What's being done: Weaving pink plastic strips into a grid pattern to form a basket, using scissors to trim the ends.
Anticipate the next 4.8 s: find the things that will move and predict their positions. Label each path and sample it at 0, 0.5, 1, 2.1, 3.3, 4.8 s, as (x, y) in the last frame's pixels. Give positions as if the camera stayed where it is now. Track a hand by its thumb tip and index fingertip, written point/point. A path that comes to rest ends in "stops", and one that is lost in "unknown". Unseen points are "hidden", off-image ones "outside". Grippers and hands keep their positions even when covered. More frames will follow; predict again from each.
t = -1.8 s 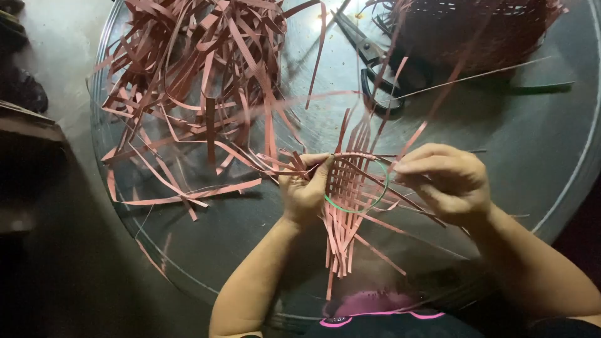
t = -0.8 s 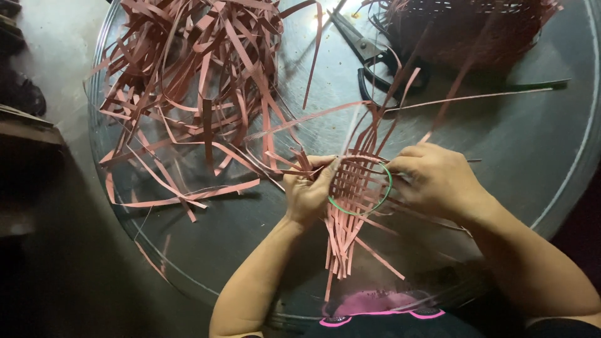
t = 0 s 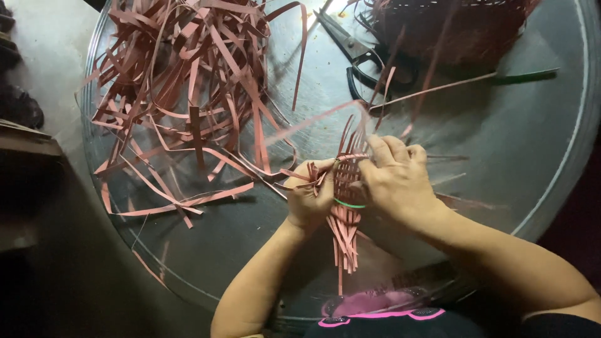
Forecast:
woven pink strip panel: (346, 188) (343, 188) (342, 190) (346, 192) (337, 184) (319, 179)
green strap ring: (355, 182) (354, 182) (353, 184) (355, 187) (353, 164) (445, 135)
left hand: (338, 161)/(340, 164) (335, 160)/(334, 165) (334, 160)/(333, 162) (337, 165)/(337, 166) (320, 156)/(321, 152) (289, 144)/(299, 141)
right hand: (361, 178)/(369, 172) (352, 176)/(358, 175) (358, 172)/(360, 171) (358, 169)/(358, 157) (414, 110)/(407, 124) (436, 158)/(437, 159)

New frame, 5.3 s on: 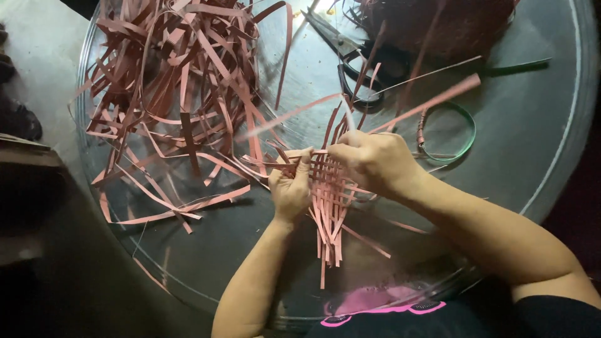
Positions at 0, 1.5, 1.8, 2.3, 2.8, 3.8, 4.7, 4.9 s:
woven pink strip panel: (329, 180) (309, 184) (311, 189) (272, 184) (237, 189) (245, 193) (265, 191) (262, 189)
dark-handled scissors: (349, 51) (349, 51) (355, 55) (412, 75) (401, 169) (370, 174) (349, 180) (352, 175)
left hand: (311, 154)/(315, 150) (294, 153)/(296, 151) (301, 155)/(303, 156) (259, 150)/(259, 149) (208, 155)/(213, 155) (224, 157)/(227, 159) (252, 159)/(251, 160) (246, 156)/(246, 156)
right hand: (342, 155)/(336, 154) (375, 94)/(385, 92) (383, 89)/(386, 81) (414, 123)/(421, 112) (447, 203)/(414, 183) (436, 202)/(398, 183) (402, 206)/(398, 182) (405, 205)/(388, 178)

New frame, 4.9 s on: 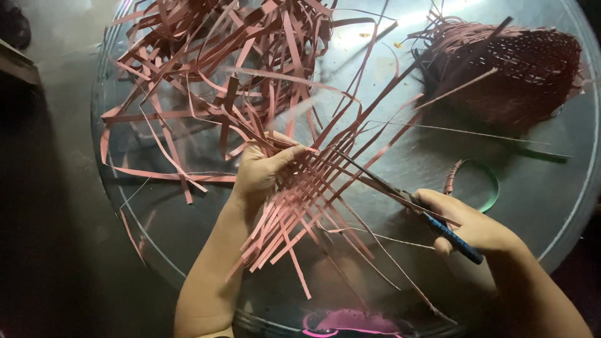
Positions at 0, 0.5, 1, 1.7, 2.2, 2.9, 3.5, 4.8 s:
woven pink strip panel: (305, 186) (288, 182) (307, 190) (320, 192) (323, 196) (333, 201) (337, 201) (341, 205)
dark-handled scissors: (409, 202) (433, 205) (425, 207) (415, 207) (418, 212) (417, 211) (419, 216) (414, 216)
left hand: (302, 148)/(302, 148) (285, 143)/(279, 143) (308, 153)/(309, 155) (322, 158)/(320, 158) (323, 158)/(324, 161) (335, 167)/(340, 169) (337, 168)/(339, 169) (352, 176)/(348, 173)
right hand: (439, 245)/(413, 214) (481, 253)/(438, 197) (474, 245)/(422, 215) (412, 235)/(430, 229) (416, 234)/(436, 233) (424, 240)/(436, 231) (407, 237)/(436, 238) (406, 234)/(423, 242)

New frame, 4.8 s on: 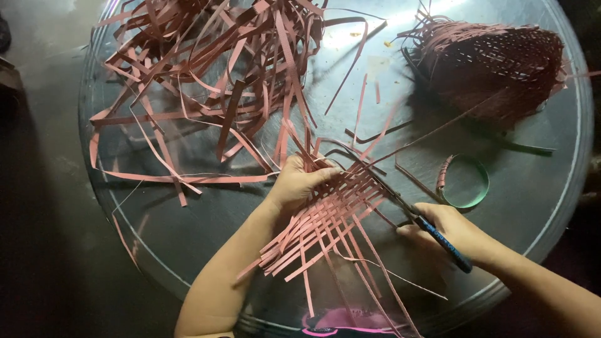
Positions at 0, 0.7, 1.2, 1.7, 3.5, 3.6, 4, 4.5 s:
woven pink strip panel: (336, 202) (333, 198) (333, 201) (335, 200) (349, 205) (353, 207) (343, 211) (353, 213)
dark-handled scissors: (408, 210) (428, 209) (425, 206) (412, 202) (413, 169) stops
left hand: (347, 172)/(342, 170) (330, 162)/(328, 167) (328, 163)/(334, 164) (331, 166)/(337, 167) (335, 173)/(335, 171) (340, 180)/(338, 175) (324, 210)/(275, 181) (347, 204)/(353, 183)
right hand: (400, 229)/(417, 236) (446, 252)/(444, 230) (433, 248)/(438, 224) (423, 246)/(427, 219) (474, 225)/(474, 206) (364, 226)/(372, 186) (339, 227)/(355, 183) (344, 230)/(360, 187)

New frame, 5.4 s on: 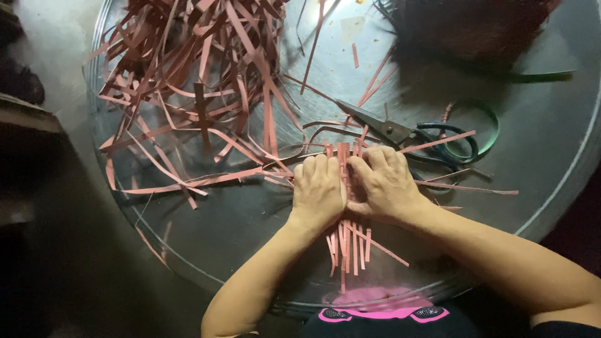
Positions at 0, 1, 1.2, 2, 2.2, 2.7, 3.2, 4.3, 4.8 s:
left hand: (338, 179)/(333, 172) (344, 178)/(334, 172) (339, 179)/(330, 174) (343, 187)/(342, 160) (344, 188)/(342, 162) (343, 188)/(343, 162) (345, 189)/(347, 165) (352, 180)/(346, 159) (355, 184)/(343, 158)
right hand: (344, 205)/(351, 163) (343, 207)/(351, 166) (354, 203)/(359, 161) (353, 187)/(360, 157) (353, 185)/(361, 158) (355, 183)/(362, 162) (390, 162)/(400, 147) (388, 213)/(385, 208) (384, 204)/(380, 199)

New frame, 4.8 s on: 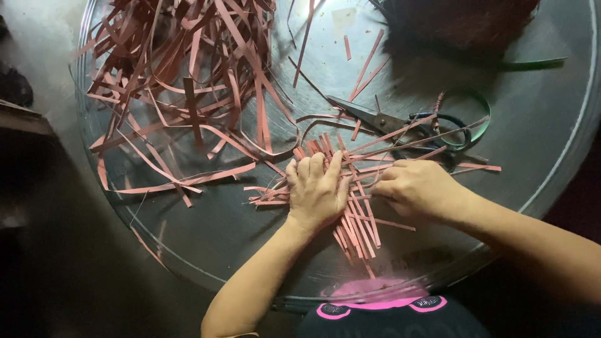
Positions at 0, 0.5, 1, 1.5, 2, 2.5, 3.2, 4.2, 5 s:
dark-handled scissors: (392, 124) (392, 124) (392, 124) (392, 124) (392, 124) (392, 124) (392, 124) (392, 124) (425, 113)
left hand: (351, 179)/(338, 153) (351, 178)/(339, 153) (345, 208)/(338, 156) (348, 205)/(336, 156) (353, 200)/(338, 156) (356, 192)/(346, 156) (346, 218)/(349, 169) (345, 209)/(348, 173) (362, 202)/(347, 163)
right hand: (380, 198)/(376, 194) (361, 208)/(361, 200) (369, 202)/(364, 199) (363, 200)/(361, 196) (409, 188)/(410, 180) (393, 230)/(382, 222) (383, 205)/(383, 201) (435, 164)/(434, 153) (457, 146)/(466, 120)

